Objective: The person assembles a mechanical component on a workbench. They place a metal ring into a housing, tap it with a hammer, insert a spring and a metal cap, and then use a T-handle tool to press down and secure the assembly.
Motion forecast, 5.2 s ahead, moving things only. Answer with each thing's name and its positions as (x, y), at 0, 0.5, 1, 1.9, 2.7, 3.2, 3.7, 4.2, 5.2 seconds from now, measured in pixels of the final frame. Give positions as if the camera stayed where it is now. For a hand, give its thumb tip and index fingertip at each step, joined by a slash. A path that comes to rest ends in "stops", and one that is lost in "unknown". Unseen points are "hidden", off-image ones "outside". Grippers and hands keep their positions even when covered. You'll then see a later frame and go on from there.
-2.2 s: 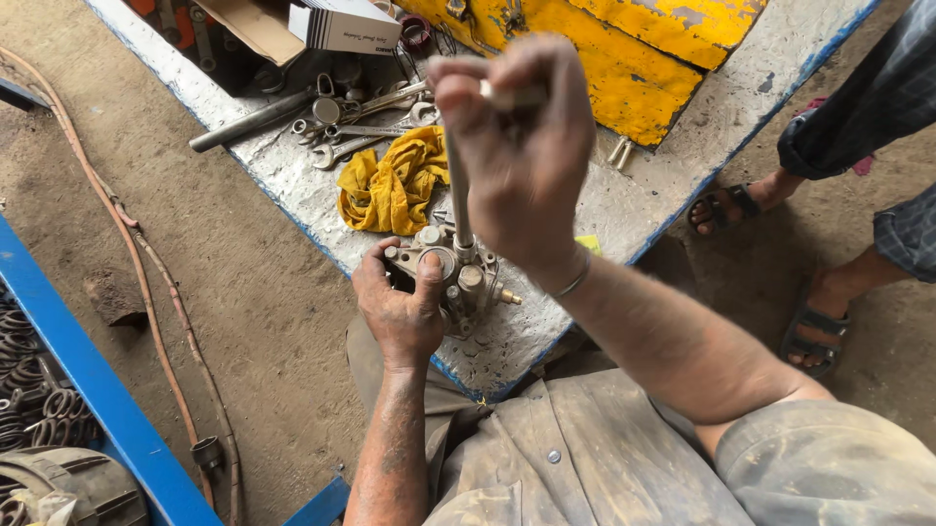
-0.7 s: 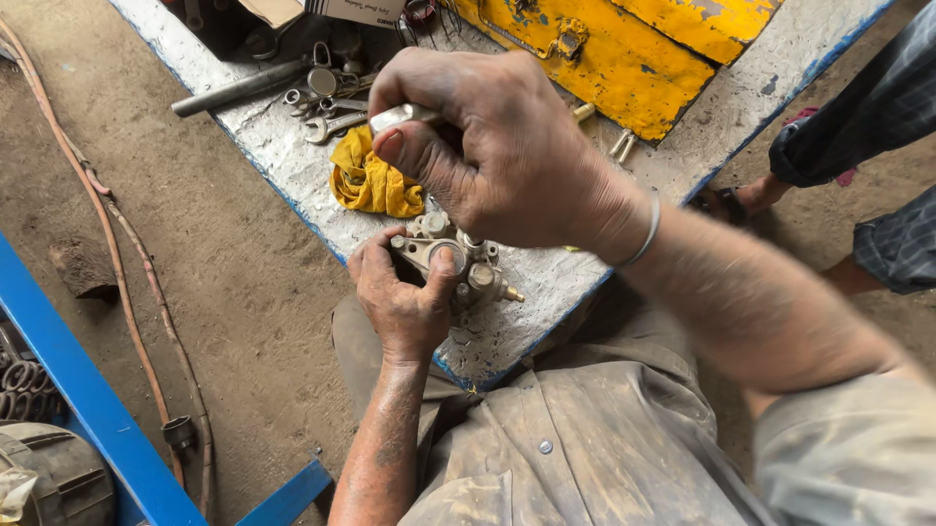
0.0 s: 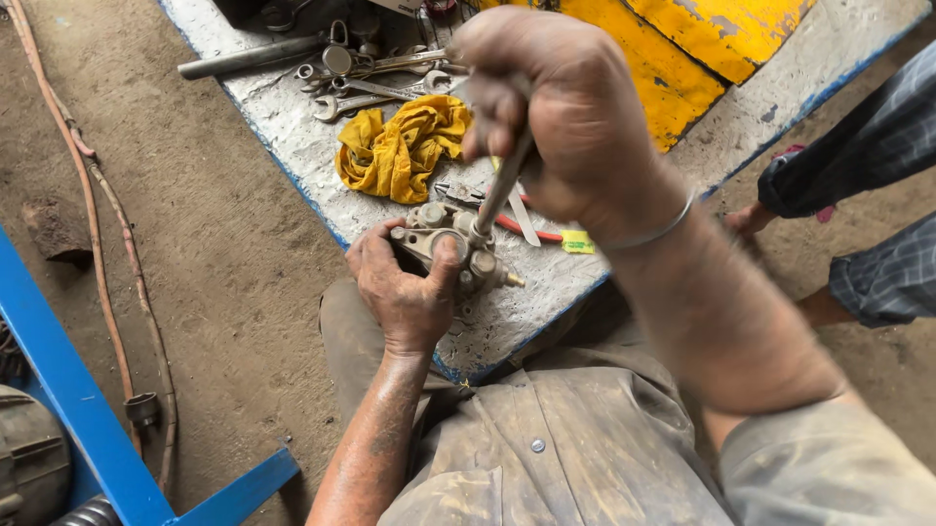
long steel socket wrench: (509, 168) (508, 138) (503, 131) (419, 132) (387, 163) (374, 199) (376, 153) (333, 136) (315, 185)
grey metal valve housing: (456, 253) (454, 252) (454, 251) (451, 257) (445, 289) (451, 260) (446, 258) (451, 261) (449, 253)
left hand: (454, 243)/(403, 223) (453, 237)/(400, 219) (451, 239)/(403, 218) (452, 246)/(403, 217) (448, 249)/(406, 223) (451, 248)/(405, 227) (446, 251)/(404, 230) (445, 249)/(400, 215) (450, 241)/(401, 202)
right hand: (489, 34)/(474, 63) (551, 55)/(513, 38) (571, 37)/(541, 19) (490, 36)/(464, 12) (316, 140)/(318, 134) (264, 113)/(331, 119) outside (301, 59)/(331, 26) (315, 198)/(282, 135)

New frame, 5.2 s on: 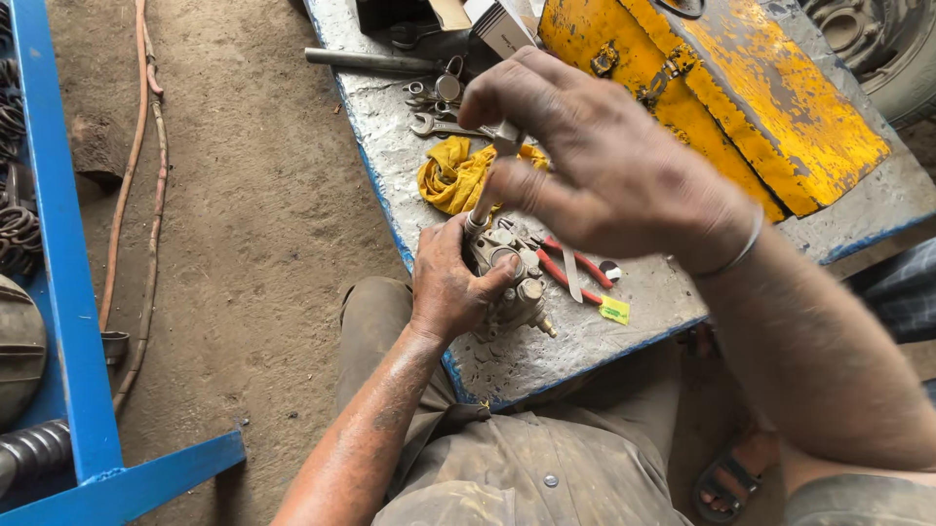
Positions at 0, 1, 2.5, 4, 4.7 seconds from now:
long steel socket wrench: (494, 172) (517, 169) (525, 161) hidden (513, 204)
left hand: (515, 264)/(479, 215) (527, 260)/(468, 211) (528, 280)/(493, 217) (534, 269)/(480, 213) (494, 317)/(477, 233)
right hand: (490, 183)/(487, 123) (526, 14)/(526, 48) (550, 112)/(568, 98) (454, 120)/(463, 145) (486, 126)/(485, 146)

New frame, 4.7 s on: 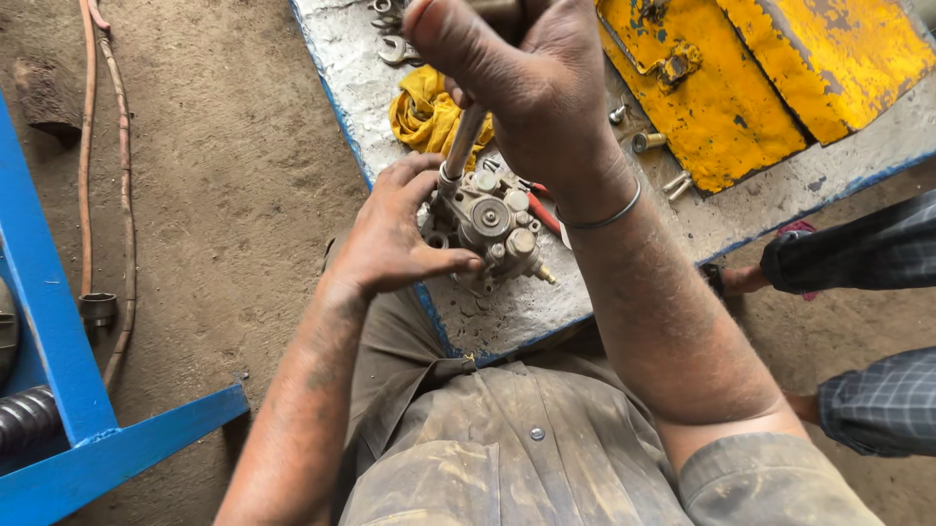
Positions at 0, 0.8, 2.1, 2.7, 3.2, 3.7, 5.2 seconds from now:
long steel socket wrench: (471, 124) hidden (642, 118) (660, 113) (652, 52) (574, 19) (607, 150)
grey metal valve housing: (490, 228) hidden (505, 213) (511, 227) (514, 221) (505, 239) (506, 241)
left hand: (474, 265)/(452, 173) (496, 221)/(451, 201) (528, 256)/(480, 153) (529, 279)/(511, 192) (531, 271)/(499, 187) (529, 273)/(487, 213) (501, 286)/(493, 203)
right hand: (426, 19)/(434, 52) (350, 64)/(378, 73) (667, 39)/(666, 45) (660, 151)/(624, 119) (603, 68)/(607, 84) (522, 18)/(544, 51) (626, 106)/(601, 93)

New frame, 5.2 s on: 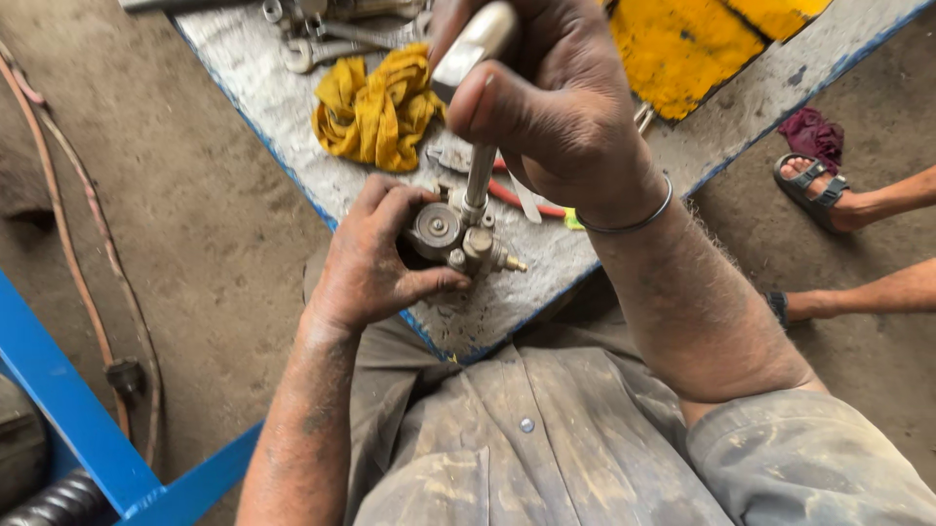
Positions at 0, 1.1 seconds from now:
long steel socket wrench: (483, 146) (445, 231)
right hand: (474, 98)/(464, 77) (512, 241)/(465, 166)

